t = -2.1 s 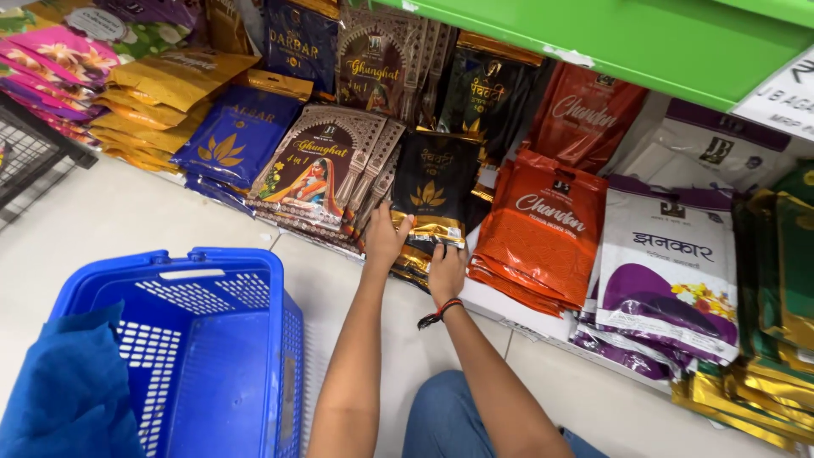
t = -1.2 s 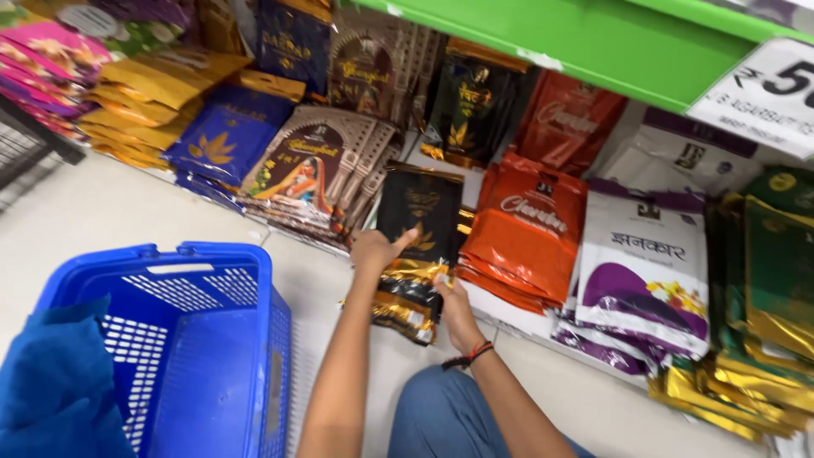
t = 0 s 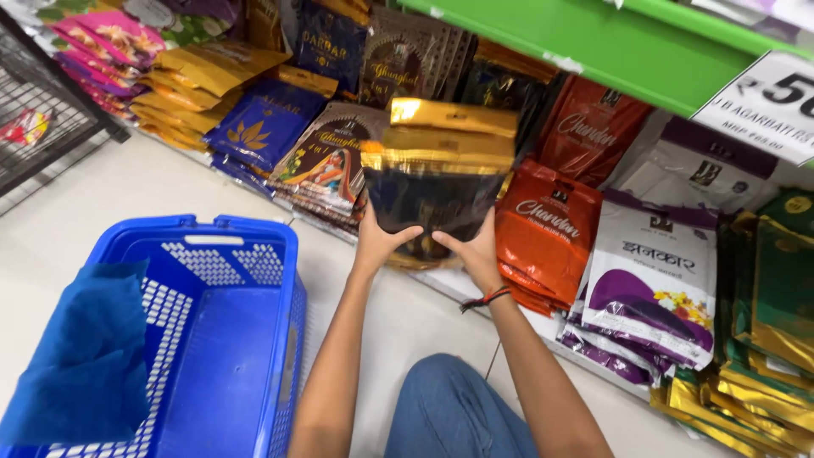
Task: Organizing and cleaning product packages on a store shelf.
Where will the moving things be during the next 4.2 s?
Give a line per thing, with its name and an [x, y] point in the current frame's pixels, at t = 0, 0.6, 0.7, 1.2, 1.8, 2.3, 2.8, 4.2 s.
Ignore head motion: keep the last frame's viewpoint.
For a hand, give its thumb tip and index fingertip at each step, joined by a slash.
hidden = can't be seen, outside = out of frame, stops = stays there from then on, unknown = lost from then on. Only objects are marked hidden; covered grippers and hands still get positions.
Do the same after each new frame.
blue cleaning cloth: [84, 356] [84, 356] [84, 356] [84, 356] [84, 356] [125, 341] [463, 216] [446, 182]
black and gold incense packet: [432, 197] [429, 241] [431, 234] [263, 314] [254, 344] [244, 359] stops
left hand: [420, 230]/[389, 189] [407, 201]/[383, 185] [408, 203]/[347, 189] [205, 277]/[171, 256] [213, 335]/[198, 310] [91, 343]/[98, 329] [395, 277]/[398, 247] [358, 289]/[367, 267]
right hand: [434, 235]/[470, 195] [435, 245]/[460, 199] [430, 252]/[451, 205] [262, 312]/[280, 271] [250, 363]/[275, 306] [307, 320]/[307, 270] [447, 234]/[472, 205] [423, 201]/[434, 183]

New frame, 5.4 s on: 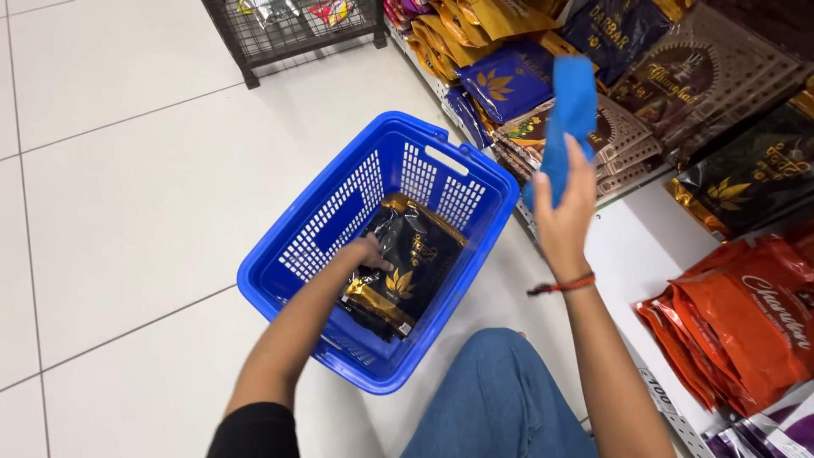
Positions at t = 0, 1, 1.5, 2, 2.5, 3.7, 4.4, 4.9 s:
blue cleaning cloth: [568, 121] [483, 159] stops
black and gold incense packet: [404, 265] [406, 259] [427, 273] [671, 251] [685, 256] [679, 253] stops
black and gold incense packet: hidden hidden hidden [402, 259] [402, 259] [411, 270] [403, 263] [576, 224]
left hand: [392, 270]/[369, 240] [406, 272]/[378, 216] [416, 261]/[419, 249] [656, 208]/[626, 189] [609, 272]/[624, 249] [405, 255]/[404, 239] [397, 245]/[399, 235] [566, 213]/[554, 214]
right hand: [533, 178]/[562, 142] [452, 240]/[446, 221] [466, 242]/[481, 210] [664, 268]/[668, 252] [608, 298]/[641, 279] [466, 261]/[459, 231] [440, 253]/[446, 215] [593, 285]/[624, 251]

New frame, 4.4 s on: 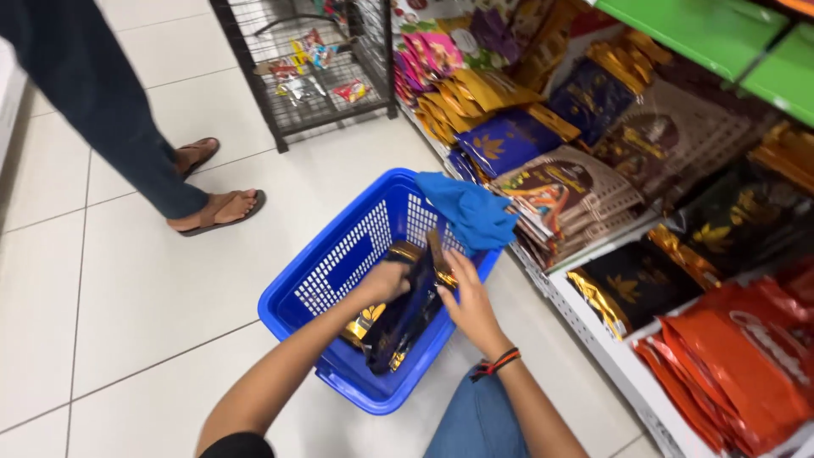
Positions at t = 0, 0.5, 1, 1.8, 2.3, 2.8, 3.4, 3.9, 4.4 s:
black and gold incense packet: [410, 303] [566, 267] [664, 297] [676, 300] [672, 298] [649, 292] stops
black and gold incense packet: hidden [408, 302] [408, 302] [408, 302] [408, 302] [408, 302] [409, 301] [418, 305] [405, 285]
left hand: [405, 286]/[407, 278] [550, 251]/[541, 253] [614, 308]/[621, 288] [654, 325]/[656, 295] [618, 312]/[639, 291] [590, 366]/[605, 326] [405, 287]/[391, 273] [400, 301]/[388, 290] [399, 265]/[390, 267]
right hand: [442, 290]/[448, 256] [580, 321]/[610, 292] [641, 341]/[696, 336] [628, 358]/[652, 352] [645, 354]/[656, 348] [618, 388]/[628, 361] [431, 279]/[452, 261] [409, 292]/[419, 297] [418, 276]/[440, 270]

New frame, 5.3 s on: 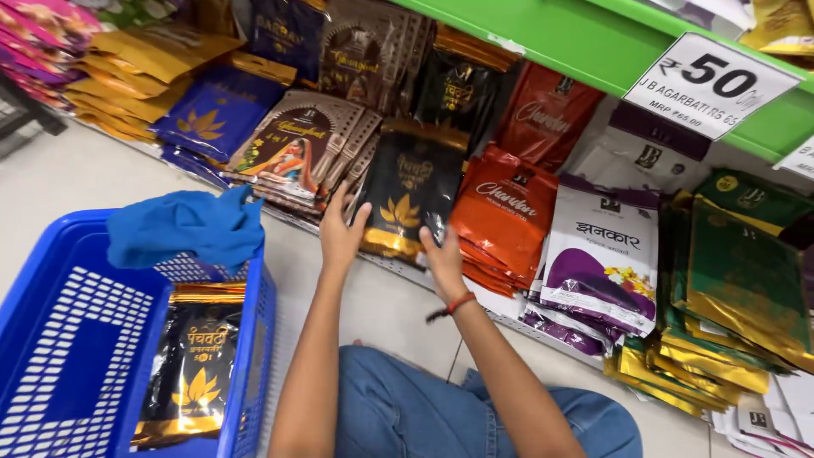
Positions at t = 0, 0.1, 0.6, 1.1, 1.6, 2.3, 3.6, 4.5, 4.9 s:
black and gold incense packet: [410, 188] [419, 179] [417, 178] [420, 173] [418, 176] [426, 174] [398, 196] [398, 196] hidden
black and gold incense packet: [197, 365] [197, 365] [197, 365] [197, 365] [197, 365] [197, 365] [226, 355] [234, 282] [416, 191]
left hand: [369, 208]/[348, 188] [369, 213]/[349, 192] [389, 211]/[346, 193] [410, 225]/[389, 204] [396, 214]/[378, 199] [380, 214]/[398, 188] [201, 374]/[188, 381] [195, 346]/[196, 350] [375, 222]/[359, 200]
right hand: [421, 233]/[428, 230] [416, 251]/[436, 227] [414, 253]/[414, 226] [415, 248]/[422, 228] [414, 251]/[415, 233] [420, 249]/[425, 224] [201, 350]/[185, 338] [309, 324]/[295, 303] [420, 242]/[424, 245]

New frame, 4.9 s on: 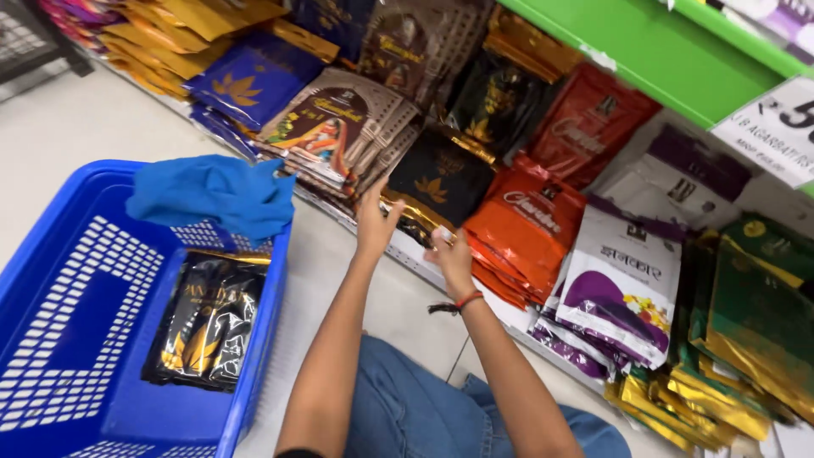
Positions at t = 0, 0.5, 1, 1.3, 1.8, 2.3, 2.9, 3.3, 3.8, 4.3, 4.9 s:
black and gold incense packet: [210, 321] [210, 321] [210, 321] [210, 321] [210, 321] [214, 323] [200, 324] [133, 276] [430, 161] [440, 167] [443, 163]
left hand: [397, 206]/[385, 182] [401, 205]/[368, 184] [400, 207]/[380, 182] [412, 216]/[383, 186] [395, 244]/[390, 194] [203, 286]/[195, 288] [195, 330]/[188, 336] [87, 334]/[101, 332] [390, 168]/[372, 143] [420, 205]/[412, 171] [429, 211]/[420, 173]
right hand: [438, 232]/[440, 236] [426, 237]/[442, 216] [436, 240]/[442, 208] [435, 262]/[425, 229] [432, 268]/[422, 230] [216, 264]/[197, 229] [184, 288]/[170, 273] [200, 305]/[225, 243] [443, 207]/[446, 201] [425, 231]/[430, 202] [436, 240]/[442, 205]

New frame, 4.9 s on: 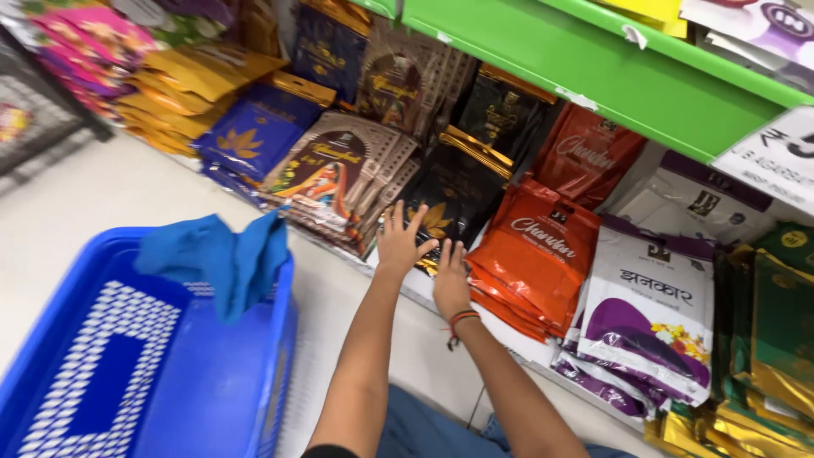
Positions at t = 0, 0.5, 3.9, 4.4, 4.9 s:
blue plastic basket: [146, 350] [152, 376] outside outside outside
blue cleaning cloth: [219, 257] [219, 284] hidden hidden hidden
black and gold incense packet: [448, 197] [458, 225] stops
left hand: [437, 247]/[424, 209] [309, 298]/[268, 239] outside [470, 403]/[448, 402] [567, 457]/[538, 447]
right hand: [446, 277]/[450, 240] [610, 431]/[619, 396] unknown

